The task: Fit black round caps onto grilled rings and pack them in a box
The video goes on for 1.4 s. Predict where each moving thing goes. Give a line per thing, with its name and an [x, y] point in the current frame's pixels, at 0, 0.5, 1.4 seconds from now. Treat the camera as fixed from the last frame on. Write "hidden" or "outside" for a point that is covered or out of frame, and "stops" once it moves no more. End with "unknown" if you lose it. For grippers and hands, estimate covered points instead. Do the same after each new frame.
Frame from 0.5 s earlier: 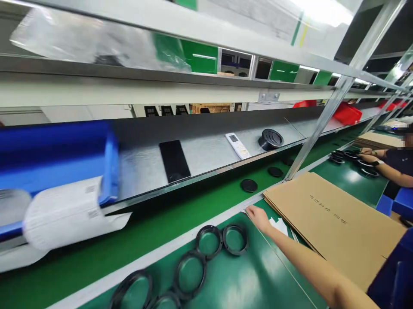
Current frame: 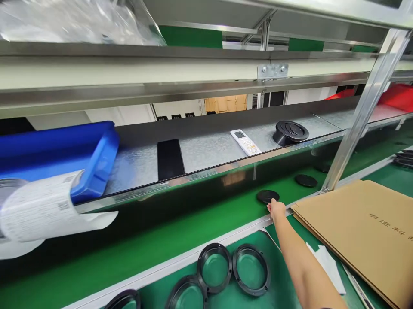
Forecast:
black round grilled cap: [256, 226] outside hidden

